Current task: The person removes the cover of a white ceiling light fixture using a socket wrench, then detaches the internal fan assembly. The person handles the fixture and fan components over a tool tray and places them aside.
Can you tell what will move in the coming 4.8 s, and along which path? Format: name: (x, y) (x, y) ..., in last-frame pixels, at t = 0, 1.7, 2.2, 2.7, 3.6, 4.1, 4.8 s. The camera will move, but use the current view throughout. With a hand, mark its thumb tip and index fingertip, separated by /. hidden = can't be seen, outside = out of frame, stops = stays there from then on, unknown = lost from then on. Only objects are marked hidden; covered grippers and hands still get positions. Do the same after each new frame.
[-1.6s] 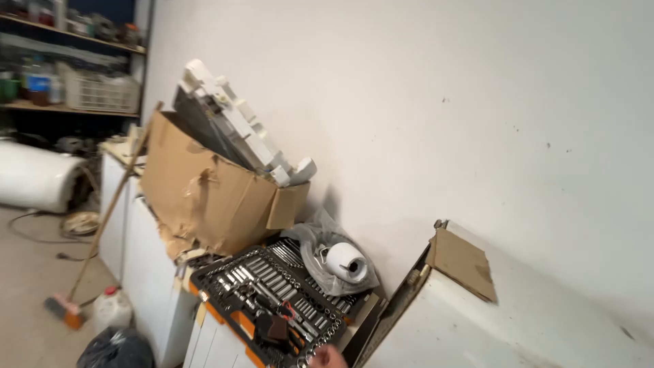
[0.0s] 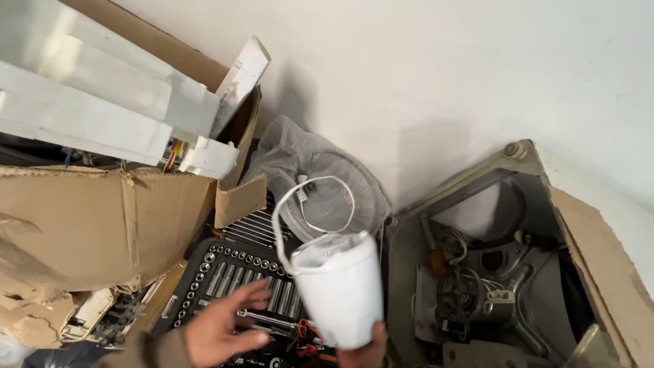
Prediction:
white round appliance motor housing with power cord: (339, 289) (316, 339) (297, 340) (276, 352) (276, 347) (272, 354) (294, 367)
left hand: (258, 340)/(262, 287) outside/(261, 290) outside/(259, 292) outside/(247, 307) (232, 360)/(245, 311) (225, 361)/(239, 317) outside/(280, 323)

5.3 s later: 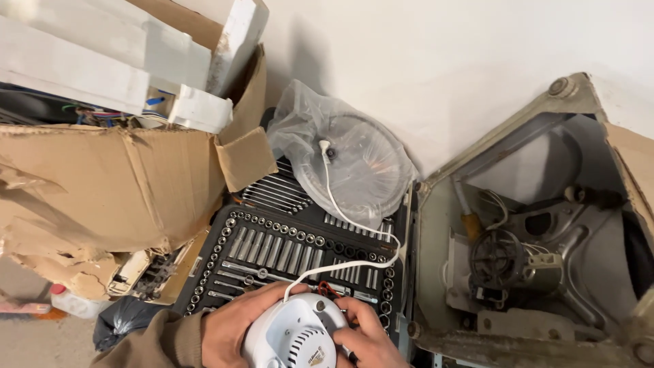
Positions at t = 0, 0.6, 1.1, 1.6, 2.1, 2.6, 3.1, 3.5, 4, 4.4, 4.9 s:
white round appliance motor housing with power cord: (296, 335) (299, 338) (308, 337) (299, 337) (291, 336) (290, 338) (290, 335) (293, 328) (299, 324) (295, 310) (288, 307)
left hand: outside/(302, 287) (285, 301)/(306, 304) (303, 306)/(304, 312) (293, 301)/(304, 304) (286, 299)/(299, 302) (285, 300)/(298, 302) (284, 298)/(297, 299) (282, 307)/(300, 295) (281, 356)/(297, 277) (267, 359)/(273, 266) (265, 346)/(255, 269)
right hand: (331, 354)/(334, 342) (340, 357)/(335, 342) (332, 351)/(330, 342) (331, 347)/(337, 323) (320, 352)/(324, 347) (321, 355)/(322, 342) (317, 355)/(322, 349) (320, 347)/(325, 342) (348, 316)/(346, 315) (344, 283)/(341, 278) (340, 287)/(329, 274)

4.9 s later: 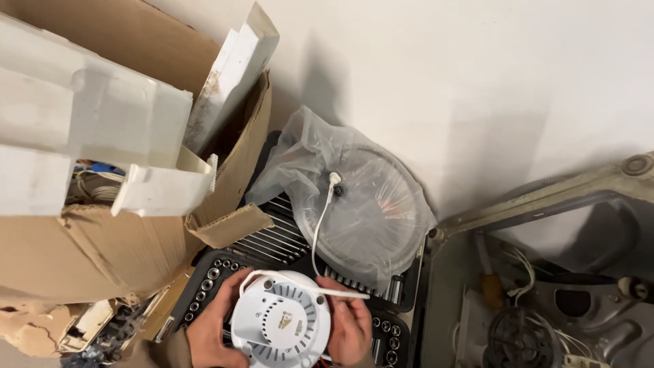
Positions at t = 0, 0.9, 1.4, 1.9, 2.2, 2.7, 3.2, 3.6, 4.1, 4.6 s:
white round appliance motor housing with power cord: (281, 320) (268, 331) (262, 342) (263, 342) (283, 324) (295, 335) (307, 310) (310, 303) (290, 308) (290, 308)
left hand: (249, 362)/(253, 272) (223, 334)/(230, 319) (216, 348)/(222, 330) (212, 352)/(222, 337) outside/(243, 326) (265, 334)/(273, 323) (279, 309)/(285, 297) (286, 302)/(292, 289) (244, 313)/(247, 302) (232, 339)/(247, 323)
right hand: (341, 305)/(331, 289) (340, 244)/(341, 240) (343, 255)/(343, 255) (383, 263)/(388, 257) (341, 354)/(346, 350) outside/(310, 358) (306, 342)/(315, 335) (317, 330)/(324, 329) (358, 337)/(360, 333) (277, 347)/(275, 334)

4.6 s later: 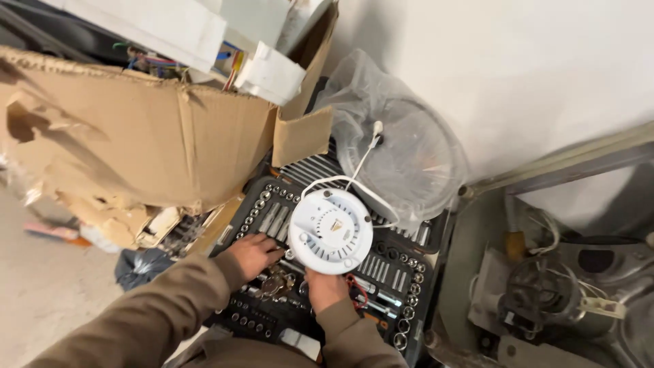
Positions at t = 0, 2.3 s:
left hand: (264, 262)/(278, 251) (193, 291)/(184, 268)
right hand: (308, 272)/(307, 261) (373, 303)/(368, 289)

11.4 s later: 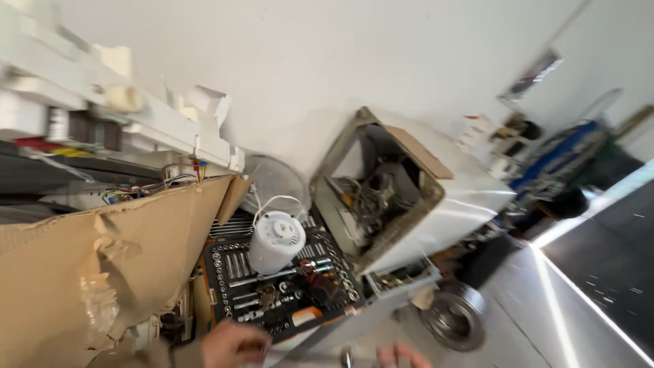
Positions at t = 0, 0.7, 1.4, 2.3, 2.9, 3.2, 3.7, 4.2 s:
long metal socket wrench driver: (347, 359) (291, 184) (296, 187) (298, 182) (302, 173) (307, 175) (338, 187) (333, 188)
left hand: (263, 337)/(271, 330) (279, 220)/(280, 213) (287, 227)/(288, 217) (302, 204)/(294, 194) (306, 204)/(299, 198) (291, 230)/(288, 224) (286, 232)/(285, 230) (282, 227)/(283, 225)
right hand: (387, 351)/(395, 339) (299, 155)/(302, 150) (306, 160)/(299, 146) (301, 163)/(303, 154) (302, 157)/(298, 141) (304, 170)/(302, 161) (337, 180)/(336, 172) (335, 180)/(335, 175)

